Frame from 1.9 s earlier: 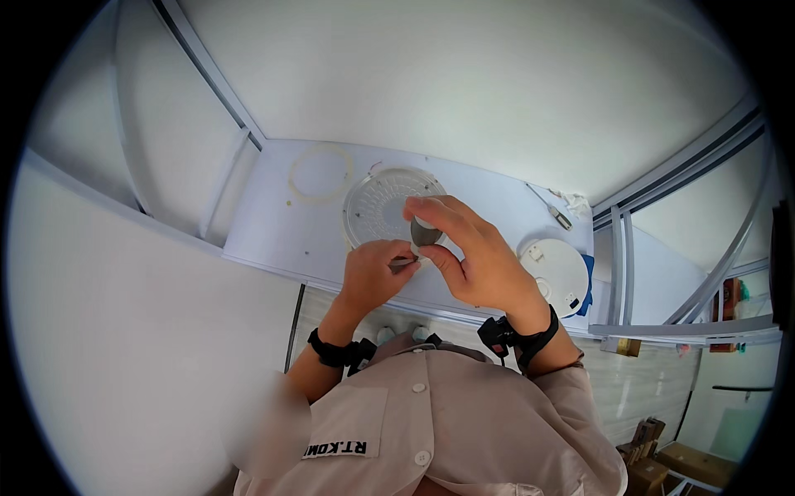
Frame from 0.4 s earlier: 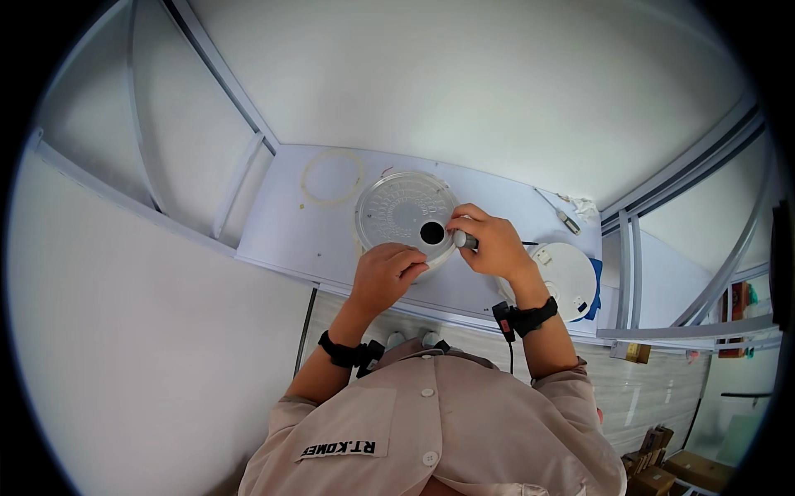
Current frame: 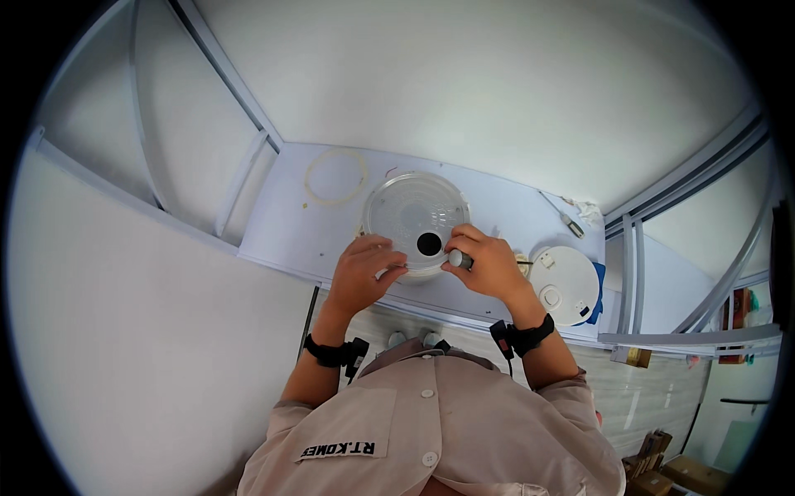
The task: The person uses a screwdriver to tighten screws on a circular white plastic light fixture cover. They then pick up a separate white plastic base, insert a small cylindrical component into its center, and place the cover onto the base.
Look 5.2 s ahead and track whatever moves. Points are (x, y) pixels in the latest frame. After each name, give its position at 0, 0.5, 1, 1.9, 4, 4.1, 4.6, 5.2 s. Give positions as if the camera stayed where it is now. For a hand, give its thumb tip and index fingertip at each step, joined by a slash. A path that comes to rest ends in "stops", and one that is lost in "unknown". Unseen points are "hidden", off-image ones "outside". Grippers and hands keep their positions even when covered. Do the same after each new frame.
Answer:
grey-handled screwdriver: (462, 260) (440, 280) (458, 269) (503, 273) (485, 236) (484, 235) (469, 244) (459, 248)
left hand: (403, 269)/(401, 261) (371, 251)/(373, 238) (418, 261)/(415, 257) (414, 260)/(416, 256) (421, 276)/(421, 268) (422, 276)/(421, 267) (423, 274)/(426, 261) (426, 275)/(426, 261)
right hand: (447, 268)/(451, 252) (427, 284)/(426, 267) (439, 272)/(440, 256) (480, 270)/(482, 247) (500, 234)/(524, 178) (499, 235)/(522, 179) (472, 254)/(486, 199) (462, 258)/(465, 208)

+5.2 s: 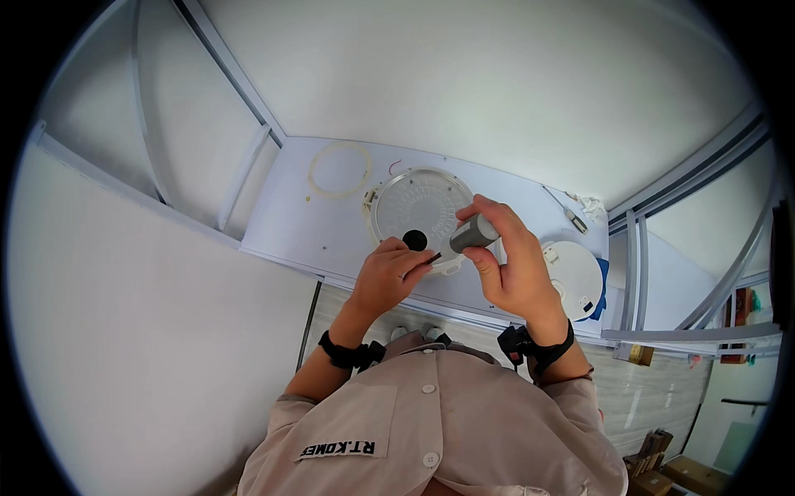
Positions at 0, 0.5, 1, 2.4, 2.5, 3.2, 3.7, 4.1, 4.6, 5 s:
grey-handled screwdriver: (462, 239) (446, 245) (443, 252) (447, 245) (443, 243) (451, 241) (449, 243) (452, 239) (447, 242) (442, 251)
right hand: (465, 249)/(468, 199) (435, 264)/(436, 212) (434, 258)/(429, 209) (442, 256)/(448, 210) (434, 261)/(442, 211) (443, 259)/(448, 212) (444, 257)/(452, 208) (434, 260)/(449, 208) (439, 257)/(448, 209) (433, 267)/(434, 226)

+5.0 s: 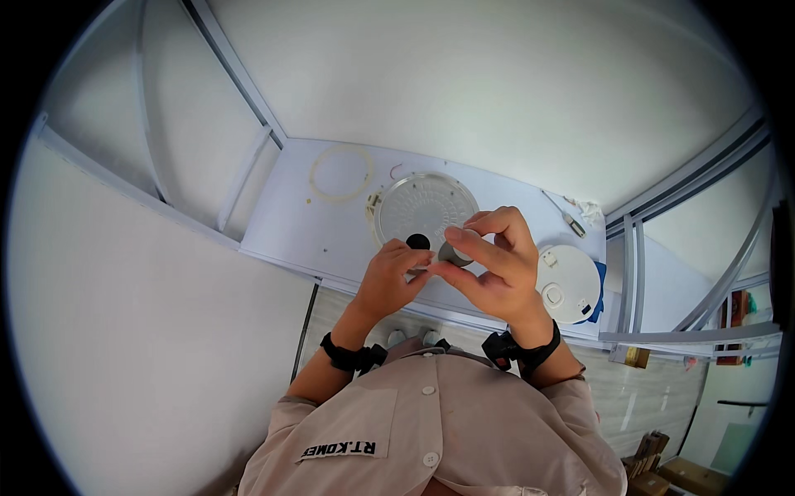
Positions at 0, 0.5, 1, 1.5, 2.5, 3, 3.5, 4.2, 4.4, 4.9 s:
grey-handled screwdriver: (450, 254) (446, 253) (442, 253) (438, 249) (482, 251) (469, 259) (445, 263) (492, 261) (498, 253) (496, 242)
left hand: (428, 274)/(430, 258) (429, 273)/(428, 259) (428, 274)/(428, 258) (432, 270)/(430, 259) (430, 270)/(432, 262) (403, 259)/(407, 248) (388, 242)/(398, 228) (424, 252)/(422, 249) (427, 249)/(423, 247) (425, 266)/(426, 256)
right hand: (440, 270)/(444, 229) (447, 262)/(443, 228) (439, 262)/(440, 231) (441, 256)/(431, 224) (474, 262)/(467, 232) (455, 268)/(455, 236) (434, 268)/(435, 243) (472, 268)/(484, 220) (492, 268)/(529, 207) (501, 253)/(538, 197)

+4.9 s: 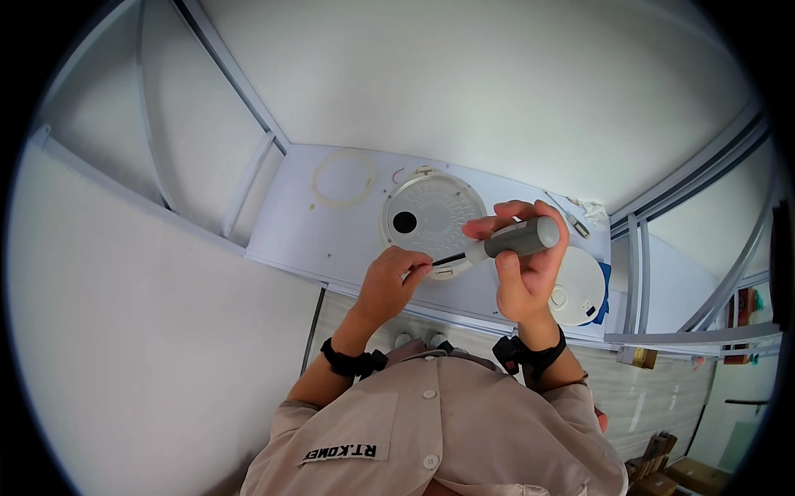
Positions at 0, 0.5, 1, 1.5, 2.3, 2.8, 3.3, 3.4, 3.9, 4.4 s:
grey-handled screwdriver: (493, 246) (489, 238) (491, 236) (484, 246) (491, 236) (473, 240) (456, 238) (456, 237) (449, 244) (447, 238)
right hand: (498, 256)/(535, 199) (496, 242)/(529, 189) (479, 241)/(540, 190) (479, 244)/(514, 198) (504, 233)/(527, 177) (472, 255)/(488, 198) (450, 252)/(459, 197) (447, 252)/(459, 198) (436, 265)/(445, 212) (432, 259)/(438, 212)

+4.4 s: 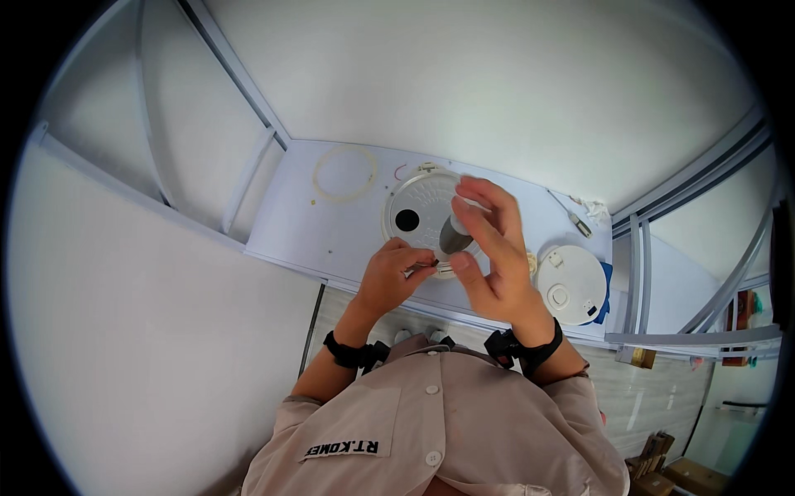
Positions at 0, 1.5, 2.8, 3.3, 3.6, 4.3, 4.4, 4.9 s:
grey-handled screwdriver: (452, 237) (463, 243) (452, 245) (439, 253) (442, 251) (443, 246) stops
right hand: (436, 258)/(444, 211) (454, 247)/(457, 207) (435, 262)/(434, 224) (432, 271)/(428, 223) (433, 274)/(436, 229) (433, 264)/(436, 217) (428, 260)/(438, 215) (427, 252)/(458, 202)

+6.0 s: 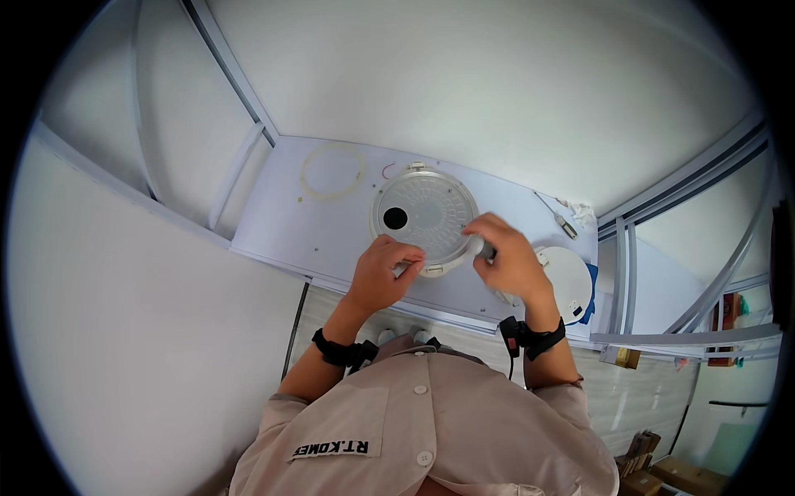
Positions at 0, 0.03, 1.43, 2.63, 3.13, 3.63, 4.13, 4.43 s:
grey-handled screwdriver: (482, 248) (478, 255) (470, 259) (536, 253) (525, 239) (522, 240) (516, 241) (503, 238)
left hand: (419, 264)/(420, 258) (419, 264)/(420, 258) (391, 256)/(394, 243) (432, 256)/(436, 254) (430, 267)/(432, 259) (431, 271)/(432, 263) (428, 275)/(433, 267) (438, 275)/(446, 259)
right hand: (480, 254)/(468, 230) (476, 262)/(463, 240) (453, 273)/(455, 251) (528, 262)/(557, 210) (536, 240)/(570, 191) (532, 239)/(563, 188) (520, 241)/(559, 185) (487, 250)/(538, 189)

